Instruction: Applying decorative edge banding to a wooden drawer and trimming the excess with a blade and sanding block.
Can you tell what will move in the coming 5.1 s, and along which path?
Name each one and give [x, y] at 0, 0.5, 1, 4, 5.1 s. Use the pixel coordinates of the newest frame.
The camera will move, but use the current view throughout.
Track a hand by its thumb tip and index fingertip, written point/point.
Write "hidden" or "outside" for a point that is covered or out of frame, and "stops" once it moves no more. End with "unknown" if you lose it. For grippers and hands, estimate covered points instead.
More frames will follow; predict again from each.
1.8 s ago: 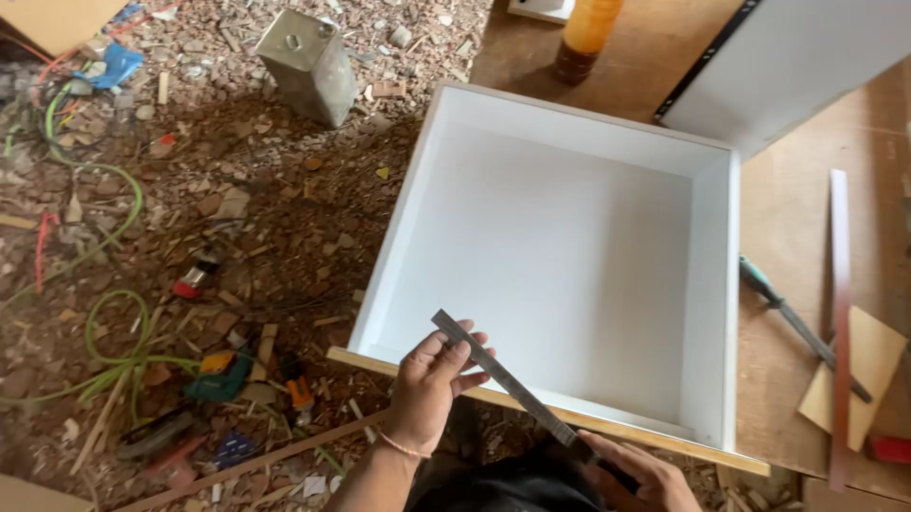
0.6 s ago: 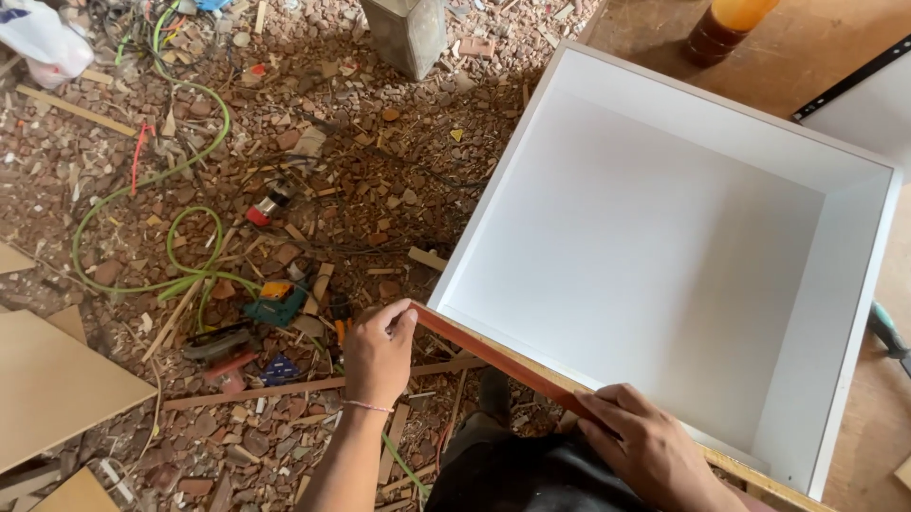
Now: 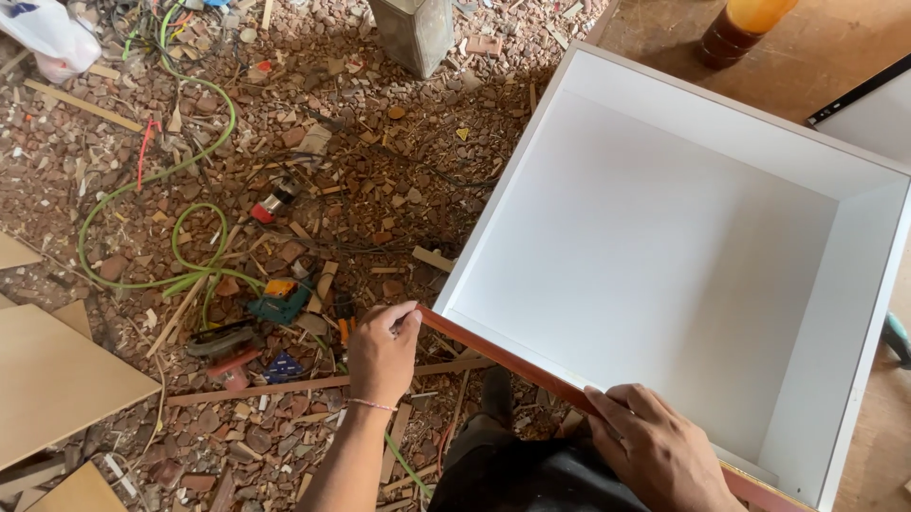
long red-brown edge banding strip: [605, 408] [615, 409] [628, 420] [575, 408] [575, 419]
left hand: [415, 311]/[412, 307] [420, 317]/[414, 307] [426, 327]/[418, 296] unknown
right hand: [593, 423]/[588, 387] [595, 422]/[589, 381] [594, 421]/[591, 384] outside/[746, 495] outside

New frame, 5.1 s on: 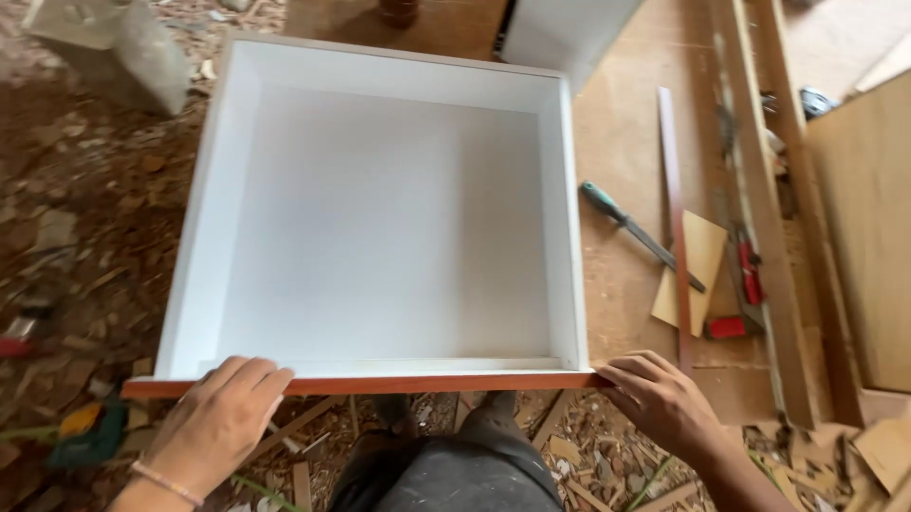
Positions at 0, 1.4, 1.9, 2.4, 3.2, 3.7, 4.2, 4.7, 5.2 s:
white drawer with red-brown front: [384, 220] [384, 220] [384, 220] [384, 220] [418, 243] [378, 259] [358, 266] [343, 271] [332, 276]
long red-brown edge banding strip: [377, 384] [370, 385] [392, 391] [368, 397] [341, 374] [336, 359] [332, 347] [318, 343] [361, 368]
flat brown sanding block: hidden [838, 379] [838, 379] [829, 392] [851, 347] [674, 414] [563, 412] [539, 430] [646, 410]
right hand: [600, 395]/[599, 369] [591, 389]/[590, 369] [584, 401]/[581, 378] [812, 391]/[831, 374] [841, 331]/[841, 323] [640, 426]/[608, 337] [522, 413]/[518, 349] [511, 427]/[510, 356] [637, 420]/[613, 341]

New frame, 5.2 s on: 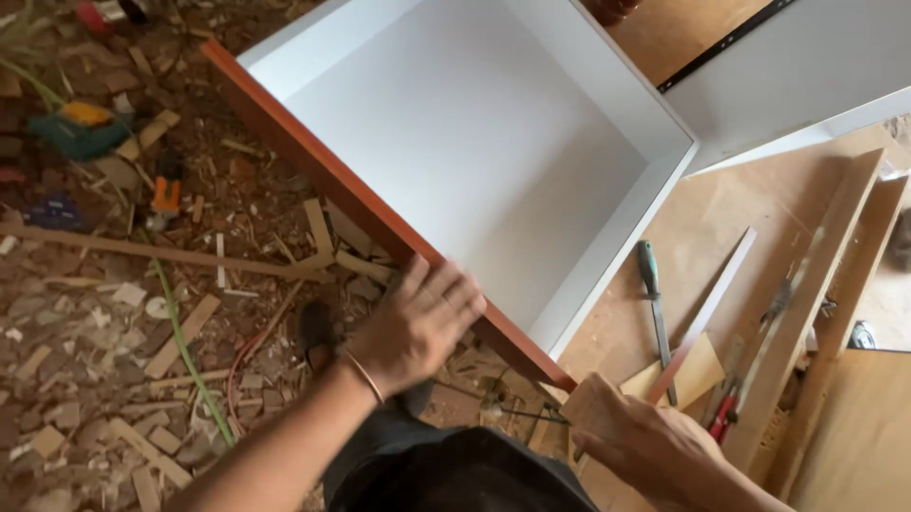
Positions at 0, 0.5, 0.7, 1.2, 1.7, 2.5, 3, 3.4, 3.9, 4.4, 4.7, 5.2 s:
white drawer with red-brown front: [470, 142] [453, 175] [459, 176] [456, 175] [439, 155] [423, 144] [418, 136] [429, 140] [410, 128] [419, 149] [431, 152] [457, 154]
flat brown sanding block: [619, 427] [488, 351] [456, 330] [476, 372] [354, 246] [227, 166] [261, 162] [230, 168] [242, 159] [333, 231] [490, 349] [620, 487]
left hand: [456, 315]/[470, 292] [414, 294]/[357, 250] [375, 298]/[355, 258] [306, 200]/[285, 192] [282, 240]/[303, 214] [366, 264]/[305, 240] [199, 149]/[168, 134] [190, 150]/[212, 128] [209, 164]/[215, 141] [298, 234]/[300, 219] [440, 341]/[433, 331] [515, 411]/[521, 384]
right hand: [592, 444]/[609, 377] [455, 336]/[465, 295] [423, 321]/[442, 281] [408, 318]/[433, 281] [323, 248]/[362, 220] [194, 162]/[239, 117] [234, 166]/[247, 159] [212, 172]/[241, 147] [224, 164]/[234, 145] [302, 230]/[355, 231] [431, 323]/[471, 297] [596, 463]/[613, 421]

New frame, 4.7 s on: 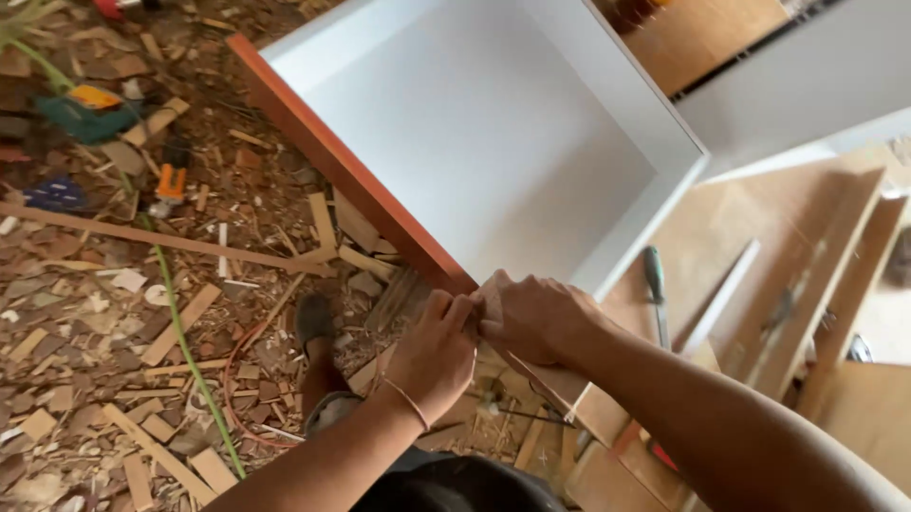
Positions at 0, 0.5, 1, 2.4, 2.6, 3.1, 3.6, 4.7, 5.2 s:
white drawer with red-brown front: [477, 149] [503, 153] [499, 152] [464, 101] [477, 113] [502, 149] [538, 165] [526, 157] [554, 145]
long red-brown edge banding strip: [413, 230] [413, 230] [413, 230] [413, 230] [413, 230] [413, 230] [413, 230] [459, 249] [698, 29]
flat brown sanding block: [538, 353] [648, 493] [588, 418] [321, 157] [400, 238] [608, 463] [650, 460] [606, 390] [606, 390]
left hand: [477, 341]/[468, 331] [550, 415]/[554, 387] [453, 265]/[449, 263] [275, 146]/[290, 124] [342, 190]/[366, 176] [507, 332]/[490, 337] [582, 397]/[570, 396] [473, 267]/[440, 244] outside
right hand: [471, 323]/[508, 298] [622, 469]/[639, 428] [537, 402]/[561, 349] [278, 147]/[323, 144] [362, 234]/[400, 216] [547, 430]/[579, 400] [613, 411]/[660, 384] [500, 370]/[514, 335] [556, 243]/[525, 202]

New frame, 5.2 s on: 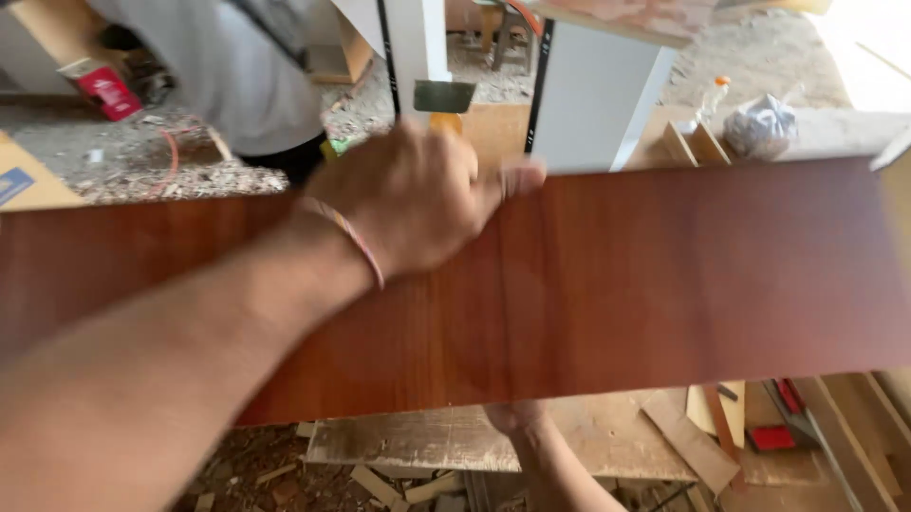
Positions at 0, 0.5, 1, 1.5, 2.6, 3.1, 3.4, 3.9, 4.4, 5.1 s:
white drawer with red-brown front: [470, 292] [341, 235] [354, 166] [342, 250] [412, 330] [421, 320] [430, 306] [437, 303] [425, 306] [447, 306]
shorter red-brown edge banding strip: [716, 412] [716, 412] [716, 412] [716, 412] [716, 412] [716, 412] [725, 338] [700, 387] [520, 468] [520, 468]
right hand: [533, 343]/[487, 331] [592, 296]/[554, 313] outside [402, 222]/[313, 33] [459, 314]/[396, 166] [808, 290]/[802, 297] [706, 397]/[714, 387] [703, 420]/[695, 408] [564, 421]/[586, 391] [601, 450]/[616, 435]

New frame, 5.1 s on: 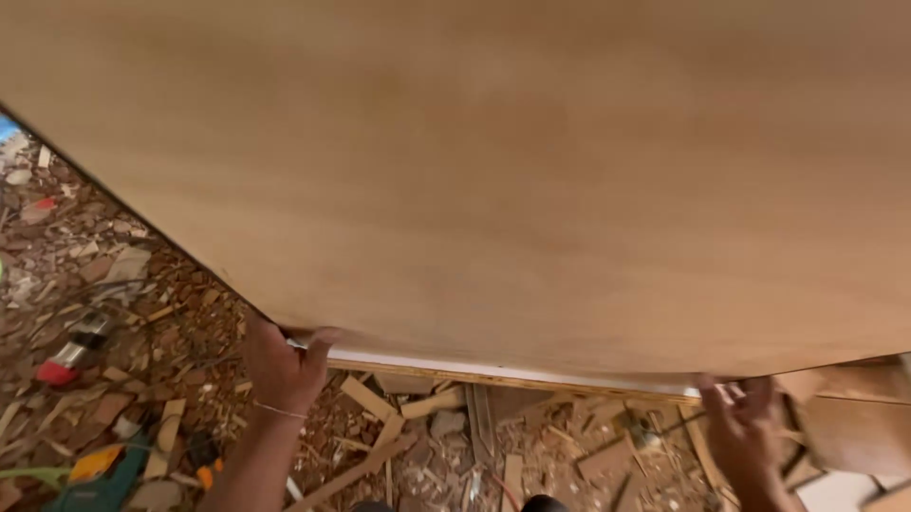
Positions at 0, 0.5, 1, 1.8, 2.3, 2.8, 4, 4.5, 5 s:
white drawer with red-brown front: [498, 185] [509, 198] [552, 208] stops
left hand: [334, 329]/[291, 285] [377, 277]/[297, 226] [439, 326]/[405, 297] [399, 322]/[342, 295] unknown
right hand: [707, 379]/[724, 364] [639, 324]/[709, 321] [546, 328]/[565, 296] [572, 340]/[609, 328] [641, 354]/[715, 361] [674, 361]/[747, 363] [641, 376]/[685, 350] [645, 377]/[692, 350] [636, 365]/[687, 335]

